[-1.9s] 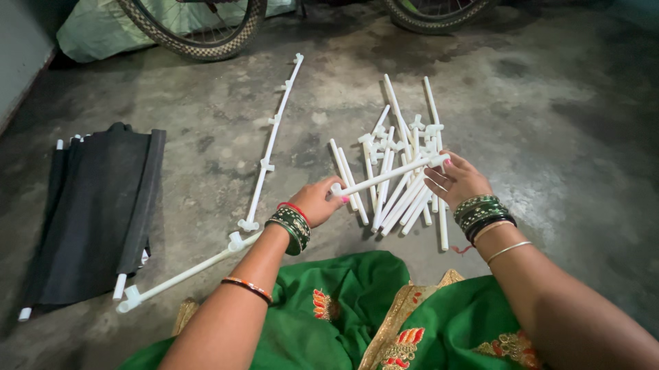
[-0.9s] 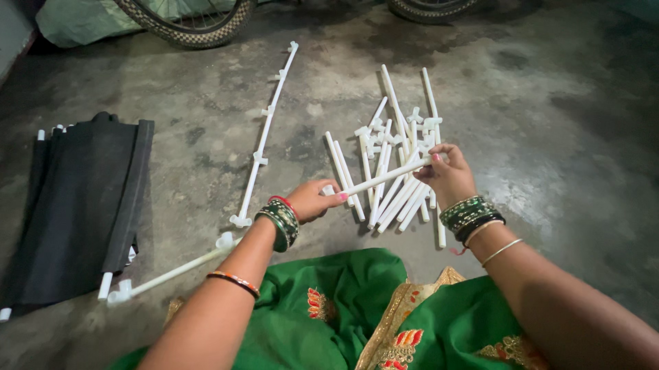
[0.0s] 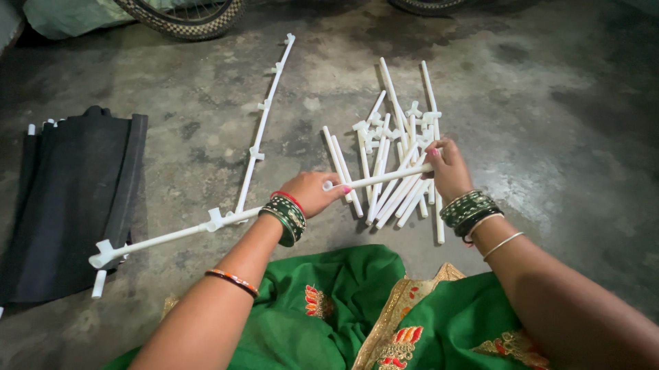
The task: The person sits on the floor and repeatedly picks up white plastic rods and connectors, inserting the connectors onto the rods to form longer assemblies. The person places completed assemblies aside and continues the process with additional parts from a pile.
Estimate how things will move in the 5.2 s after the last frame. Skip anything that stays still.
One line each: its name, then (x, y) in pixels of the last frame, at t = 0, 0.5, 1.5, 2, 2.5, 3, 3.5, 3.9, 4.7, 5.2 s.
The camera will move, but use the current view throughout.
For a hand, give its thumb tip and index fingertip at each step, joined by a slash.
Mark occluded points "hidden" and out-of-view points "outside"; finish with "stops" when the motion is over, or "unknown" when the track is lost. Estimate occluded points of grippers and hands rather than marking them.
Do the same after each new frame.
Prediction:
long white rod assembly with connectors: (270, 208) (260, 198) (274, 208) (269, 207) (277, 217) (285, 206) (287, 207) (287, 207) (282, 209) (284, 202)
left hand: (350, 188)/(341, 190) (360, 193)/(341, 189) (344, 193)/(334, 199) (341, 192)/(330, 199) (342, 195)/(328, 210) (332, 200)/(335, 181) (333, 202)/(341, 179) (341, 203)/(347, 184) (339, 199)/(347, 193) (339, 189)/(336, 178)
right hand: (431, 147)/(428, 149) (435, 164)/(427, 170) (432, 150)/(427, 155) (426, 150)/(420, 160) (427, 144)/(424, 149) (434, 153)/(437, 154) (433, 151)/(434, 158) (439, 146)/(438, 161) (438, 140)/(440, 157) (460, 135)/(426, 154)

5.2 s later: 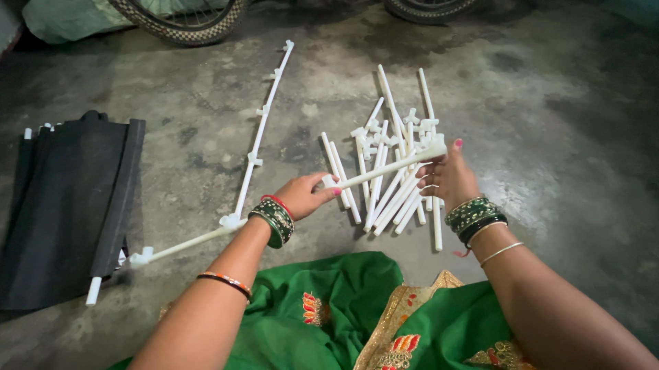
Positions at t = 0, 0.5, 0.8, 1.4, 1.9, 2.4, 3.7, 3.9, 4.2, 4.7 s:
long white rod assembly with connectors: (283, 207) (285, 208) (307, 195) (290, 197) (275, 211) (273, 204) (270, 208) stops
white plastic rod: hidden hidden hidden hidden hidden hidden (442, 163) (458, 165) (457, 165) (451, 159)
left hand: (338, 193)/(335, 182) (341, 204)/(338, 183) (329, 202)/(321, 186) (330, 198)/(327, 179) (339, 212)/(335, 179) (320, 200)/(320, 190) (313, 202)/(313, 182) (313, 203)/(313, 184) (314, 204)/(314, 188) (326, 197)/(330, 186)
right hand: (459, 140)/(425, 160) (445, 149)/(433, 163) (473, 150)/(453, 162) (452, 161)/(433, 175) (433, 167)/(416, 180) (422, 173)/(416, 172) (416, 181)/(409, 181) (425, 178)/(421, 175) (425, 171)/(421, 171) (417, 166)/(416, 168)

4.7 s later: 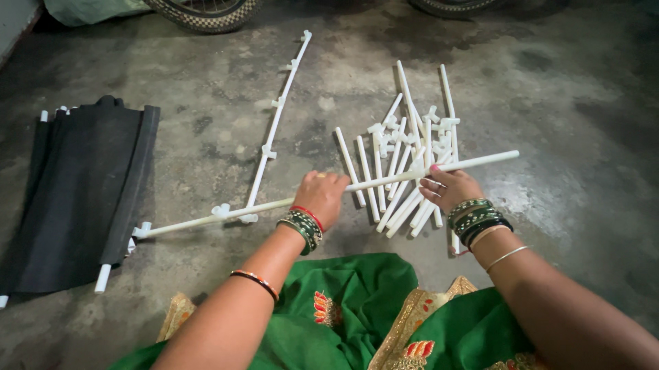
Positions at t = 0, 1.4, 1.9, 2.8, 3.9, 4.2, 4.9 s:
long white rod assembly with connectors: (280, 203) (264, 204) (235, 220) (224, 221) (224, 222) (217, 209) (218, 205)
white plastic rod: (472, 162) (469, 160) (437, 171) (423, 182) (428, 198) (428, 206) (432, 200)
left hand: (342, 195)/(346, 185) (374, 188)/(378, 172) (386, 198)/(386, 183) (366, 197)/(368, 174) (361, 212)/(350, 206) (354, 212)/(351, 207) (345, 203)/(342, 203)
right hand: (435, 168)/(434, 169) (427, 168)/(422, 171) (395, 188)/(392, 191) (403, 192)/(402, 182) (408, 204)/(406, 201) (409, 209)/(407, 208) (409, 201)/(412, 199)

